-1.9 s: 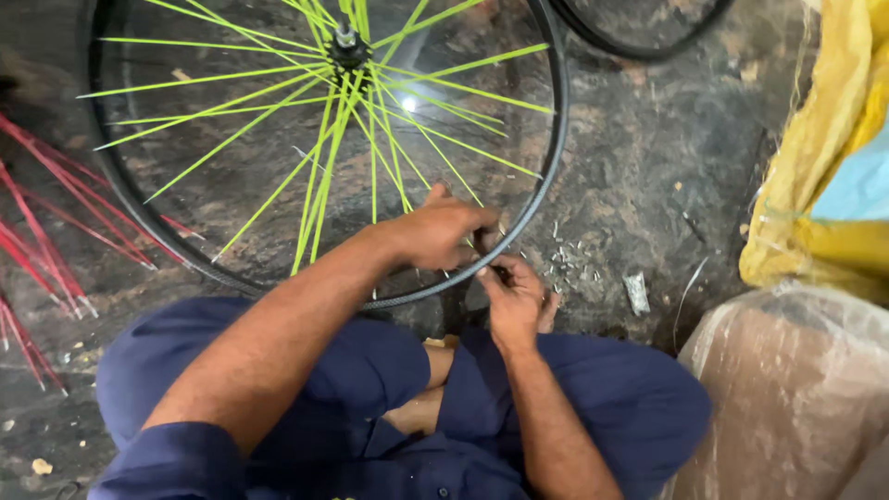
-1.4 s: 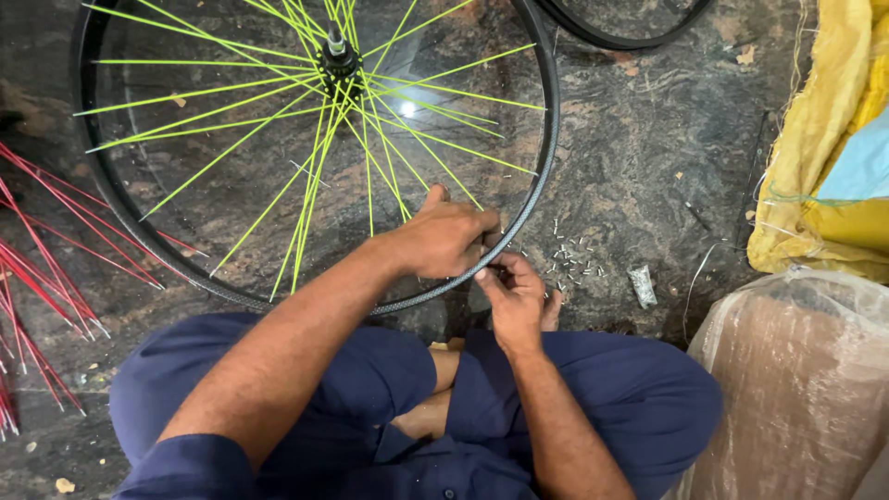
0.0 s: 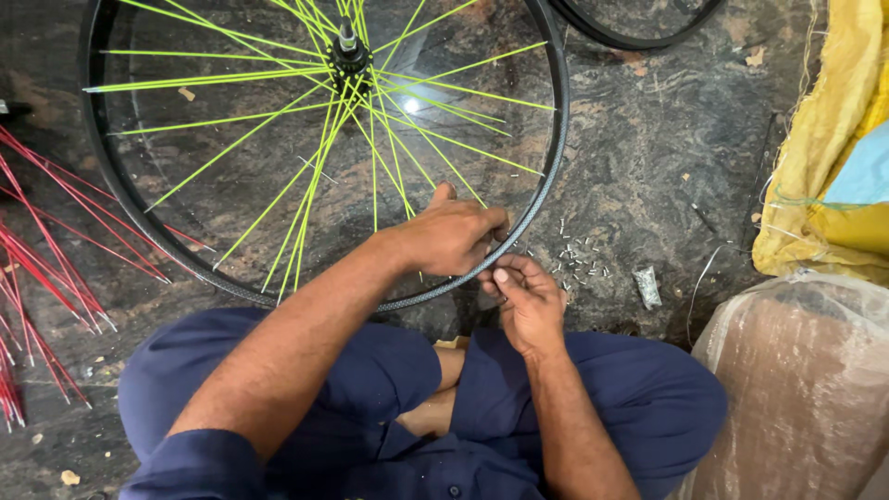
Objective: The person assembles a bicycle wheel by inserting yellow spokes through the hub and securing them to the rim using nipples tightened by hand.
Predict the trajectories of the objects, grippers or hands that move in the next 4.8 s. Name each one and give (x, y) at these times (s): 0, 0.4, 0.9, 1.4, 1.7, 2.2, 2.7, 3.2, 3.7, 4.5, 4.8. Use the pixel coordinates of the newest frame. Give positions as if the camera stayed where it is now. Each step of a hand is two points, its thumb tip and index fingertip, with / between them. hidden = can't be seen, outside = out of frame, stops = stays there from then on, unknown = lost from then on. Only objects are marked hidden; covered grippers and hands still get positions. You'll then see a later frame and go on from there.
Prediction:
black bicycle wheel with yellow spokes: (331, 75) (331, 78) (330, 78) (338, 73) (341, 75) (339, 82) (318, 104) stops
left hand: (481, 247)/(496, 236) (482, 255)/(496, 240) (483, 252)/(494, 240) (429, 190)/(402, 158) (418, 219)/(394, 197) (440, 265)/(434, 253) (465, 247)/(448, 231) (465, 246)/(445, 234) (464, 248)/(443, 236) (466, 258)/(438, 240) (467, 258)/(441, 237)
right hand: (501, 271)/(498, 259) (505, 264)/(506, 258) (504, 263)/(505, 258) (501, 258)/(503, 253) (500, 256)/(502, 251) (518, 245)/(521, 240) (491, 282)/(489, 273) (484, 275)/(487, 265) (481, 277)/(484, 267) (474, 282)/(478, 266) (472, 279)/(476, 265)

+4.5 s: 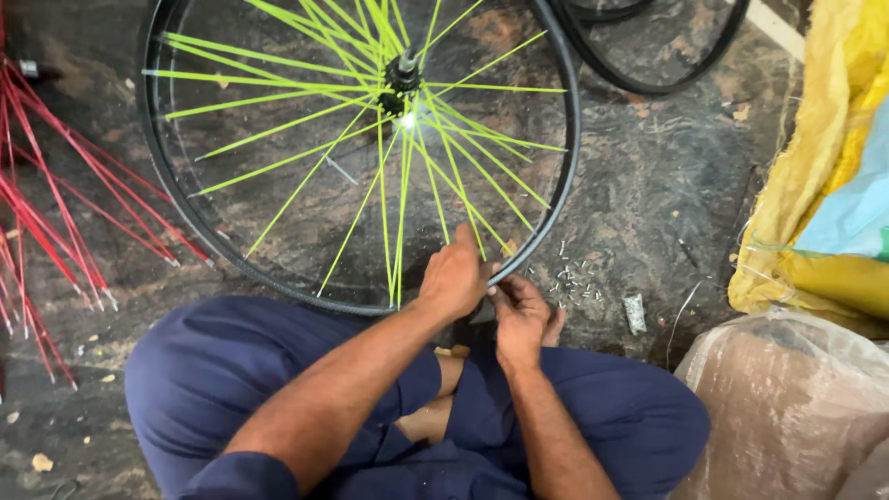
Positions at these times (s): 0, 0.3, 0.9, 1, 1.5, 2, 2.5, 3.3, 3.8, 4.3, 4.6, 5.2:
black bicycle wheel with yellow spokes: (367, 100) (368, 99) (366, 96) (369, 96) (382, 79) (404, 70) (416, 90) (426, 94) (397, 92) (401, 103) stops
left hand: (492, 267)/(466, 246) (494, 267)/(470, 244) (490, 264)/(468, 239) (493, 266)/(475, 240) (489, 255)/(506, 234) (499, 257)/(504, 244) (488, 262)/(497, 244) (486, 258)/(495, 246) (507, 230)/(510, 217) (519, 227)/(505, 222) (524, 216)/(515, 205) (396, 103)/(381, 105)
right hand: (492, 291)/(497, 276) (490, 288)/(495, 274) (488, 285)/(494, 273) (488, 286)/(494, 274) (481, 280)/(487, 269) (483, 276)/(494, 262) (495, 268)/(517, 247) (498, 267)/(522, 240) (482, 269)/(514, 239) (486, 271)/(517, 240) (484, 267)/(514, 238) (493, 254)/(515, 240)

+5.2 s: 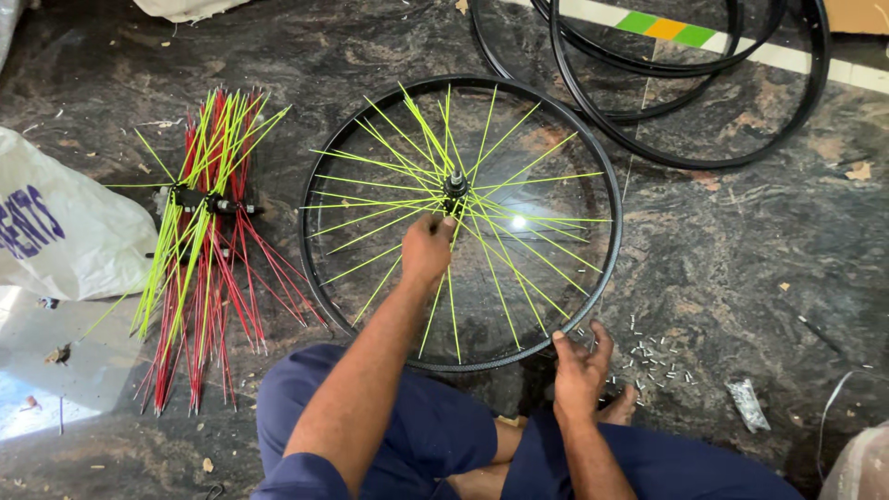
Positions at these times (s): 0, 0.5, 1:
left hand: (452, 221)/(445, 223) (422, 244)/(423, 235) (404, 232)/(399, 221)

